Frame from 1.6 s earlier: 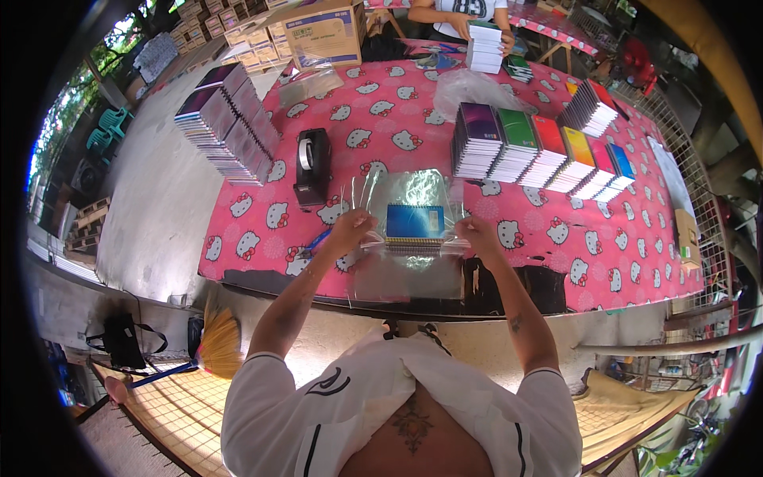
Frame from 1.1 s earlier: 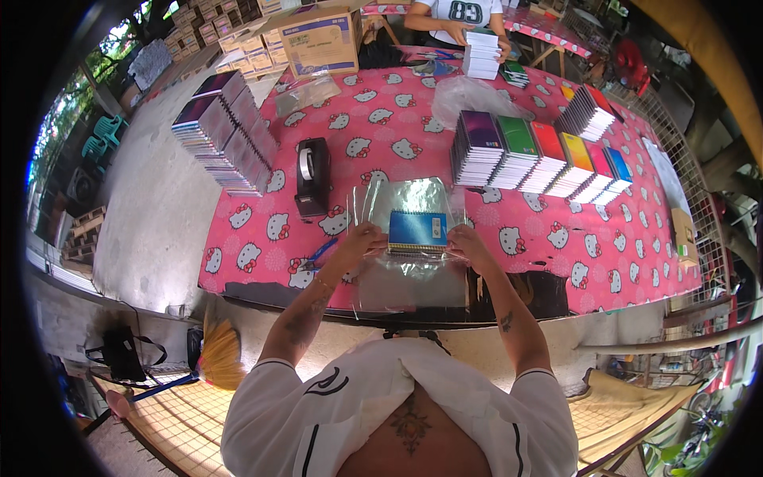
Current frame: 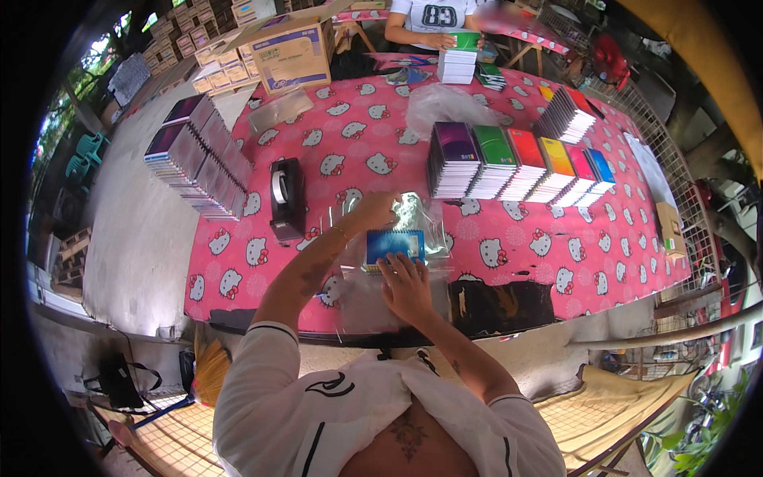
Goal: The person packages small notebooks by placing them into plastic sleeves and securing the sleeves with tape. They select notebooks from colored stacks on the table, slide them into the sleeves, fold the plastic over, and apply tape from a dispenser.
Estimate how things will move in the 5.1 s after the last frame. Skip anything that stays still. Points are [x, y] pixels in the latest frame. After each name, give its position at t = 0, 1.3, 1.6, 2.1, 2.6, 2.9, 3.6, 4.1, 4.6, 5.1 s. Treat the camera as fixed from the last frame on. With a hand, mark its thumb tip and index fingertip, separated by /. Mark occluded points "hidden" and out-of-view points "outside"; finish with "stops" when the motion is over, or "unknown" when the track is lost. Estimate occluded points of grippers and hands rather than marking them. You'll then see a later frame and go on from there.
clear plastic sleeve: [396, 238] [395, 251] [394, 246] [391, 249] [397, 247] [396, 248] [394, 247] [393, 255] [389, 253] [400, 249]
left hand: [393, 214]/[397, 205] [394, 260]/[401, 248] [396, 265]/[400, 248] [278, 217]/[276, 216] [302, 238]/[299, 239] [398, 253]/[381, 260] [367, 253]/[366, 239] [277, 218]/[277, 218] [358, 240]/[363, 225] [391, 228]/[396, 224]
right hand: [388, 283]/[384, 261] [436, 238]/[435, 222] [409, 266]/[406, 249] [408, 271]/[406, 258] [410, 272]/[409, 258] [404, 276]/[405, 260] [425, 202]/[411, 217] [399, 251]/[397, 233] [383, 257]/[383, 235] [413, 267]/[410, 240]

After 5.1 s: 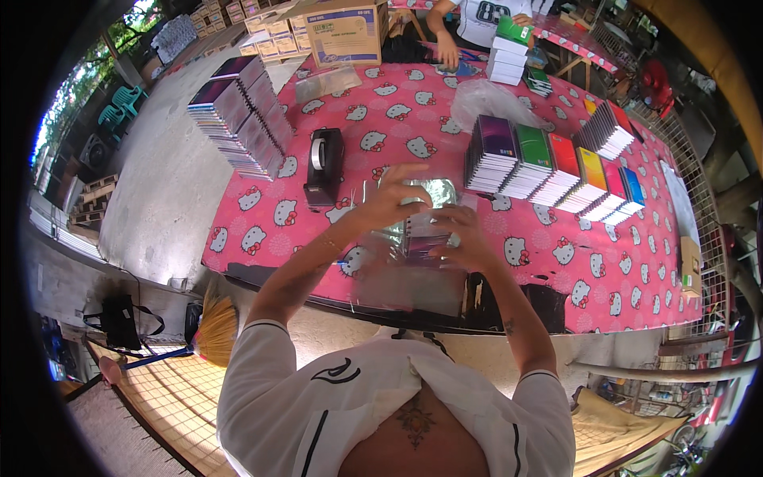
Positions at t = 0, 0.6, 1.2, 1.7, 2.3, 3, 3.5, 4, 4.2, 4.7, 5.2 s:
left hand: [421, 209]/[426, 205] [415, 208]/[406, 190] [421, 211]/[410, 183] [421, 211]/[414, 189] [415, 190]/[412, 178] [413, 229]/[408, 191] [413, 228]/[418, 211] [412, 232]/[416, 216] [417, 218]/[417, 211] [411, 228]/[418, 218] [424, 212]/[421, 190]
right hand: [436, 251]/[438, 224] [438, 194]/[440, 180] [429, 224]/[425, 204] [429, 211]/[423, 193] [429, 199]/[422, 193] [422, 213]/[415, 201] [429, 236]/[427, 221] [424, 231]/[425, 219] [424, 226]/[430, 205] [427, 234]/[431, 224] [434, 217]/[441, 196]

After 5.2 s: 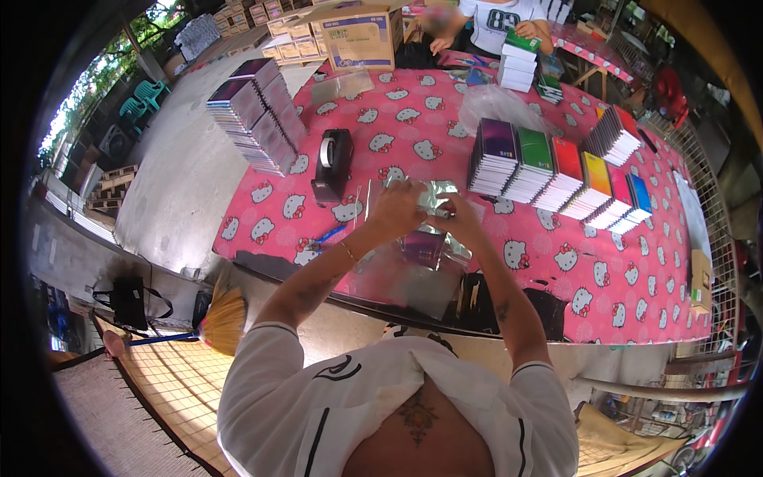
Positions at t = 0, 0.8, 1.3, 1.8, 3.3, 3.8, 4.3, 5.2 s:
stack of small spiral notebooks: [422, 242] [412, 237] [411, 236] [415, 232] [402, 255] [413, 248] stops
clear plastic sleeve: [423, 238] [411, 234] [412, 232] [417, 232] [400, 250] [413, 246] stops
left hand: [417, 211]/[414, 189] [305, 196]/[304, 199] [417, 213]/[411, 206] [426, 244]/[425, 207] [351, 208]/[353, 201] [401, 227]/[406, 224] [424, 223]/[422, 189] [410, 238]/[410, 222]
right hand: [427, 216]/[434, 195] [427, 217]/[431, 205] [424, 217]/[431, 199] [428, 254]/[425, 251] [404, 251]/[409, 237] [438, 257]/[457, 226] [421, 258]/[422, 233] [424, 236]/[427, 215]

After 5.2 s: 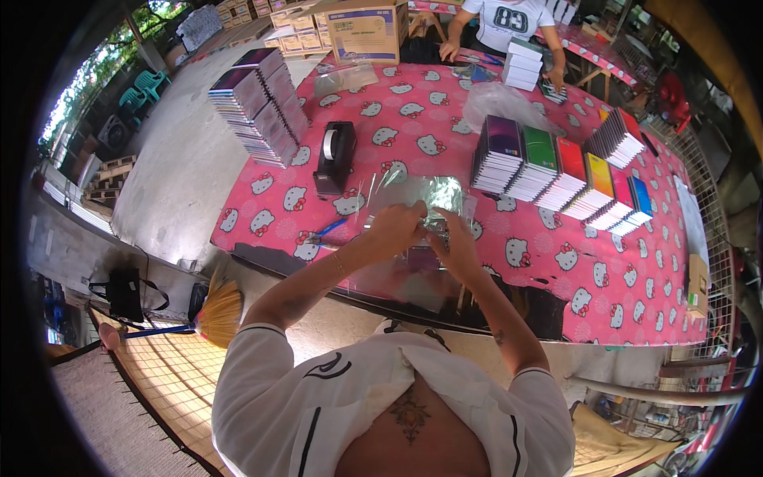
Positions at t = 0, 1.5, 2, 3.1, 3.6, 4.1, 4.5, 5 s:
stack of small spiral notebooks: [423, 244] [426, 238] [326, 216] [290, 170] stops
clear plastic sleeve: [423, 241] [427, 236] [326, 216] [290, 170] stops
blue notebook: [640, 197] [640, 197] [640, 197] [656, 201] [590, 280] [614, 287] stops
yellow notebook: [598, 174] [598, 174] [598, 174] [640, 181] [705, 204] [652, 284] [675, 287] [675, 287]
red notebook: [569, 159] [569, 159] [569, 159] [569, 159] [569, 159] [569, 159] [571, 161] [586, 285]
green notebook: [538, 147] [538, 147] [538, 147] [538, 147] [538, 147] [538, 147] [558, 154] [610, 279]
left hand: [421, 231]/[422, 216] [421, 216]/[417, 216] [328, 236]/[315, 222] [607, 211]/[617, 193] [624, 198]/[629, 187] [576, 259]/[569, 253] [532, 175]/[538, 157] [582, 244]/[588, 223]
right hand: [435, 231]/[440, 209] [435, 223]/[440, 206] [467, 228]/[462, 218] [632, 222]/[643, 202] [576, 278]/[574, 274] [610, 222]/[614, 209] [564, 204]/[562, 183] [609, 221]/[620, 200]

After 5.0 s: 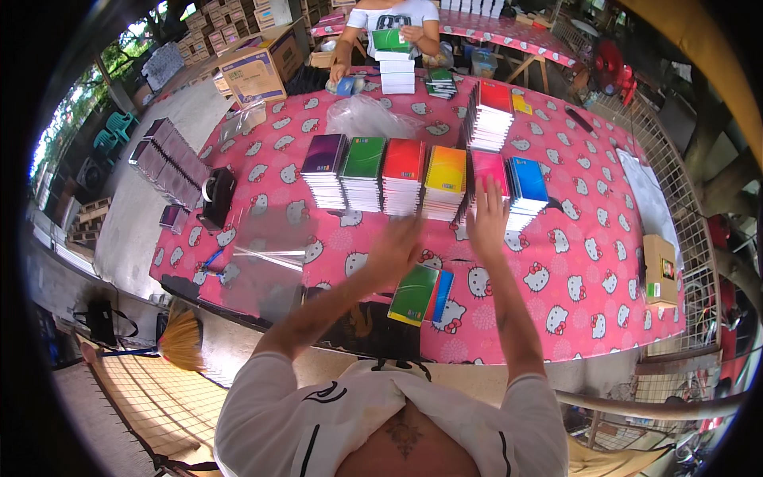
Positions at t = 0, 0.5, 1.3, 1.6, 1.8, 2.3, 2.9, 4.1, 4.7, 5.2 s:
pink notebook: [489, 173] [419, 298] [428, 318] [428, 318] [428, 318] hidden hidden hidden hidden hidden
yellow notebook: [446, 169] [435, 228] [429, 291] [429, 291] [429, 291] [429, 291] hidden hidden hidden hidden
red notebook: [403, 160] [403, 160] [414, 230] [399, 323] [399, 323] [399, 323] [399, 323] hidden hidden hidden
green notebook: [364, 157] [364, 157] [344, 189] [411, 299] [408, 292] [408, 292] hidden hidden hidden hidden
purple notebook: [323, 154] [323, 154] [323, 154] [323, 154] [315, 156] [367, 210] [398, 289] hidden hidden hidden
stack of small spiral notebooks: hidden hidden hidden hidden hidden hidden [401, 297] [354, 300] stops
left hand: [421, 249]/[423, 225] [404, 259]/[417, 247] [347, 187]/[348, 175] [431, 261]/[427, 249] [345, 188]/[352, 164] [360, 247]/[368, 233] [379, 305]/[380, 278] [360, 321]/[347, 277] [355, 326]/[348, 278] [348, 324]/[347, 276]
right hand: [472, 215]/[479, 187] [451, 284]/[442, 272] [431, 225]/[426, 216] [444, 262]/[438, 252] [453, 275]/[453, 262] [451, 294]/[452, 286] [405, 289]/[407, 281] [343, 317]/[370, 280] [347, 327]/[375, 283] [348, 325]/[367, 293]

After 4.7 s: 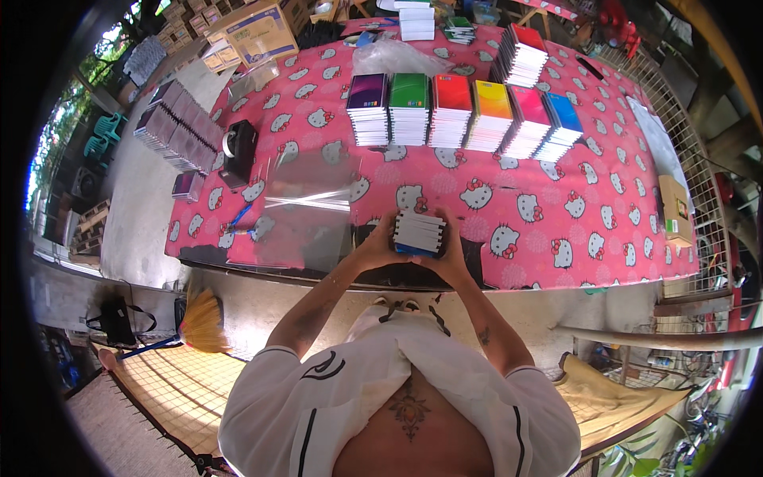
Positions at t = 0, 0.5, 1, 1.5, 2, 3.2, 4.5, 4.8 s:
stack of small spiral notebooks: [418, 235] [418, 235] [394, 231] [317, 200] [319, 203] [310, 199] stops
clear plastic sleeve: [305, 207] [305, 207] [305, 207] [305, 207] [305, 207] [317, 190] [314, 199] [312, 199]
left hand: [416, 259]/[405, 209] [410, 256]/[405, 206] [399, 248]/[380, 206] [303, 182]/[301, 197] [295, 184]/[296, 206] [314, 161]/[314, 159] [312, 204]/[316, 198] [310, 203]/[313, 198]
right hand: [411, 259]/[438, 209] [411, 257]/[428, 222] [389, 245]/[400, 206] [351, 234]/[357, 186] [346, 201]/[347, 203] [297, 230]/[297, 208] [301, 232]/[300, 210] [306, 230]/[303, 205]

